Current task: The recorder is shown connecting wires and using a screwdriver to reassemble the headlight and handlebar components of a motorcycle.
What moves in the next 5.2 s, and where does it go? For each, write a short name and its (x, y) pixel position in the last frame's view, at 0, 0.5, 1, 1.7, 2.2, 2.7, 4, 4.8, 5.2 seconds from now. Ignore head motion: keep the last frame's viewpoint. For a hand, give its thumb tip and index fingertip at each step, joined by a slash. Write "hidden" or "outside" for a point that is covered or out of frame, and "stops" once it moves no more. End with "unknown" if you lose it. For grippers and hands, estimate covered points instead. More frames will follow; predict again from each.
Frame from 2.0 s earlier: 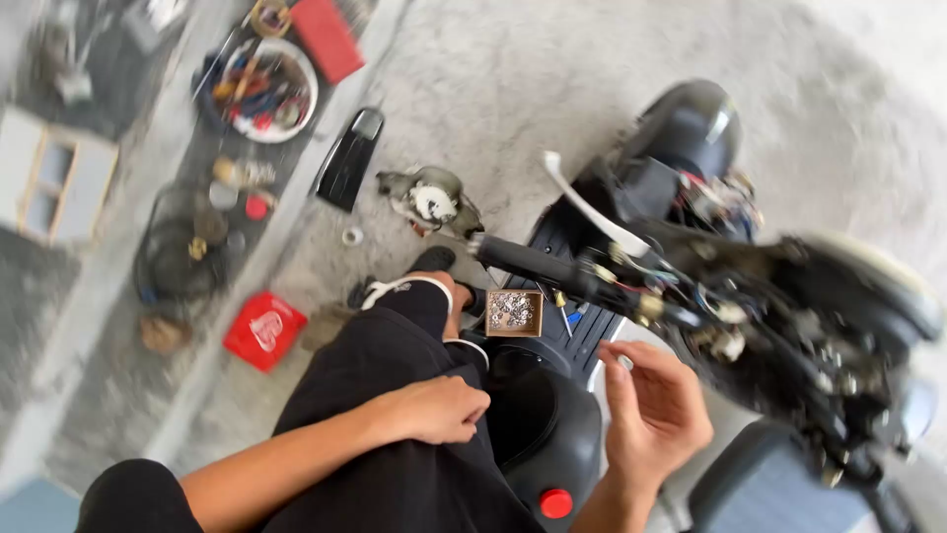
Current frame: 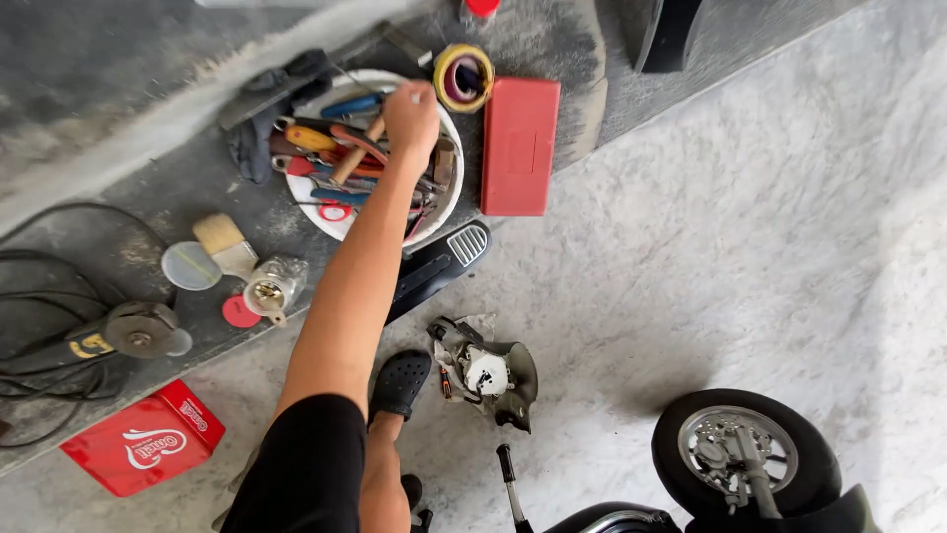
left hand: (430, 92)/(431, 95) (438, 51)/(440, 67) (486, 236)/(475, 265) outside outside outside unknown

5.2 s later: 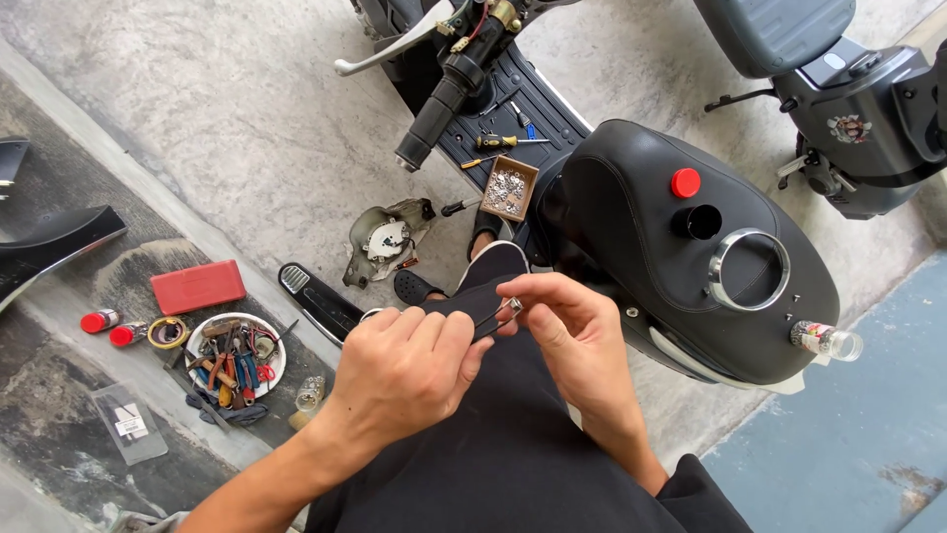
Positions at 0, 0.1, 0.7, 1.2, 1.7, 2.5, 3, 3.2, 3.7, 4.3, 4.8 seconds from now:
black metal tweezers: (484, 324) (491, 325) (505, 323) (506, 317) (513, 318) (519, 316) (505, 331) (492, 339) (477, 311) (502, 191) (513, 149)
small silver washer: (513, 303) (519, 303) (533, 305) (534, 301) (542, 301) (544, 299) (545, 287) (543, 280) (521, 245) (524, 132) hidden
left hand: (488, 339)/(451, 347) (491, 338)/(453, 345) (504, 342)/(461, 341) (511, 335)/(477, 340) (517, 335)/(483, 337) (519, 337)/(492, 353) (505, 315)/(497, 367) (502, 300)/(489, 355) (486, 262)/(481, 312) (496, 160)/(501, 191) (503, 115)/(513, 136)
right hand: (539, 315)/(507, 289) (529, 307)/(514, 288) (540, 309)/(530, 288) (544, 306)/(529, 284) (541, 305)/(537, 287) (528, 312)/(537, 275) (534, 301)/(532, 280) (533, 295)/(530, 274) (522, 265)/(508, 245) (525, 162)/(490, 169) (520, 135)/(497, 144)

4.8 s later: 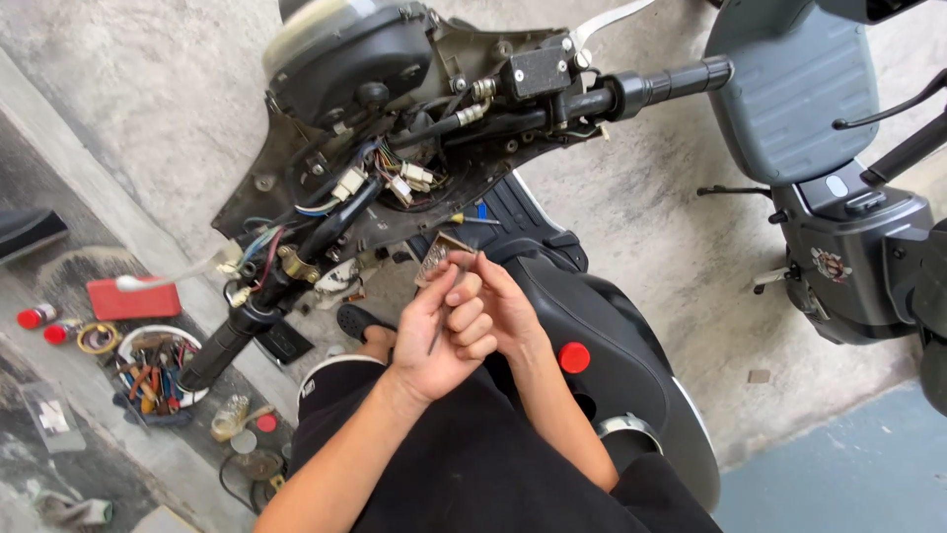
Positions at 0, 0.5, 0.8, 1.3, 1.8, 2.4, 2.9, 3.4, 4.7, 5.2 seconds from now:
black metal tweezers: (442, 317) (400, 314) (421, 346) (505, 526) outside outside (863, 472) (924, 360) (841, 72) (833, 51)
left hand: (447, 266)/(446, 304) (405, 289)/(407, 323) (411, 314)/(439, 337) (467, 454)/(467, 472) outside (780, 429)/(772, 421) (812, 344)/(803, 342) (938, 212)/(930, 213) unknown
right hand: (481, 257)/(451, 264) (452, 311)/(429, 317) (420, 390)/(446, 336) (481, 502)/(505, 485) outside outside (871, 463)/(857, 446) (930, 352)/(912, 344) (830, 81)/(828, 78) (825, 60)/(825, 60)

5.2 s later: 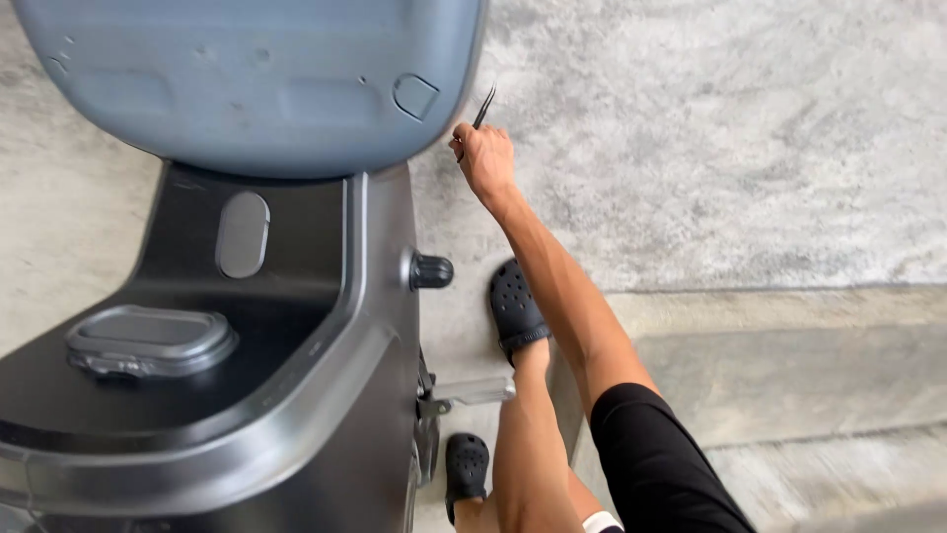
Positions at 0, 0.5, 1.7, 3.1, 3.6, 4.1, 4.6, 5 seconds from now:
black metal tweezers: (478, 120) (697, 446) hidden hidden hidden hidden hidden hidden
right hand: (461, 139)/(461, 141) (626, 446)/(632, 428) unknown

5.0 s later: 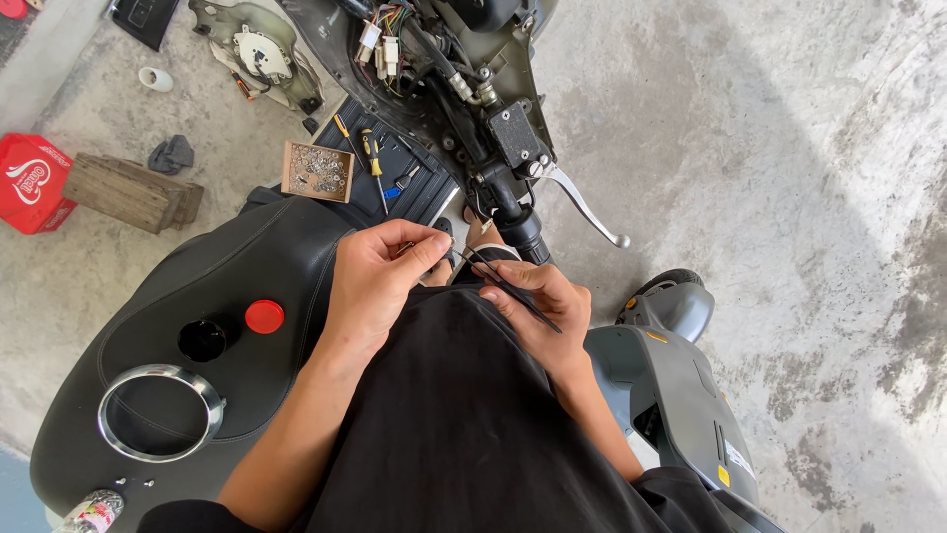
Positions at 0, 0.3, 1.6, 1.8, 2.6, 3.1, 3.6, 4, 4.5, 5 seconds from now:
black metal tweezers: (511, 290) (498, 295) (504, 285) (519, 273) (469, 230) (477, 229) (475, 226) (474, 224) (464, 267) (443, 228)
small silver washer: (451, 241) (455, 240) (467, 249) (489, 230) (468, 176) (481, 166) (481, 161) (479, 161) hidden hidden
left hand: (444, 239)/(448, 243) (444, 241)/(450, 244) (428, 245)/(454, 246) (418, 257)/(445, 256) (381, 154)/(407, 151) (383, 160)/(406, 153) (377, 161)/(401, 154) (373, 158)/(397, 151) (370, 159)/(391, 158) (402, 231)/(422, 235)
right hand: (488, 294)/(502, 279) (476, 296)/(493, 281) (497, 292)/(511, 289) (509, 277)/(524, 276) (458, 226)/(467, 228) (468, 216)/(477, 218) (465, 208)/(475, 213) (465, 207)/(473, 212) (453, 255)/(465, 254) (437, 270)/(451, 200)

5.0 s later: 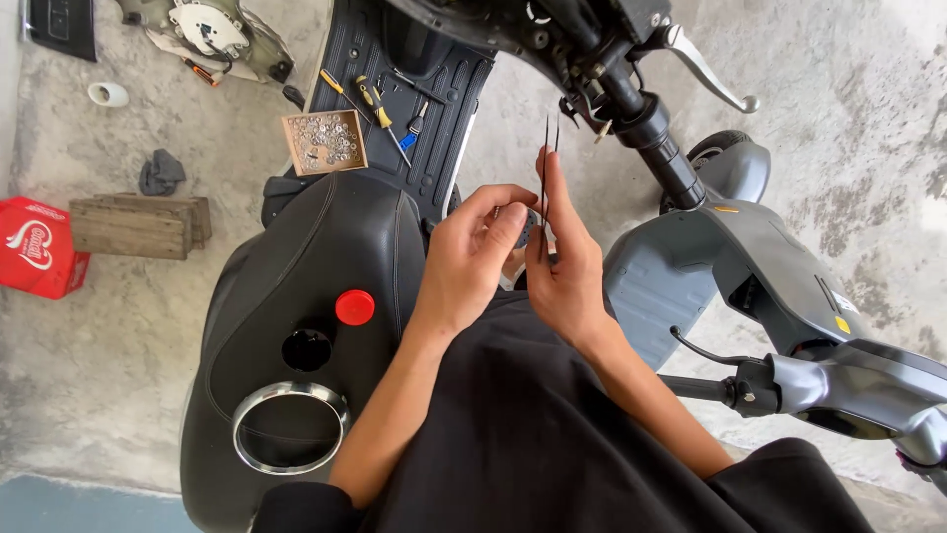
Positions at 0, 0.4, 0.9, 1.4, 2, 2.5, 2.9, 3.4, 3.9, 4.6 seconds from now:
black metal tweezers: (546, 188) (524, 198) (471, 128) (481, 105) (494, 77) (532, 61) (532, 53) (529, 42) (534, 38) (516, 38)
left hand: (518, 208)/(534, 204) (516, 225)/(528, 214) (471, 152)/(456, 141) unknown
right hand: (546, 234)/(556, 155) (551, 258)/(531, 178) (647, 131)/(661, 84) (526, 147)/(547, 105) (502, 162)/(559, 103) (494, 154)/(553, 94) (497, 137)/(550, 67) (496, 155)/(548, 72) (523, 161)/(554, 76) (513, 161)/(545, 81)

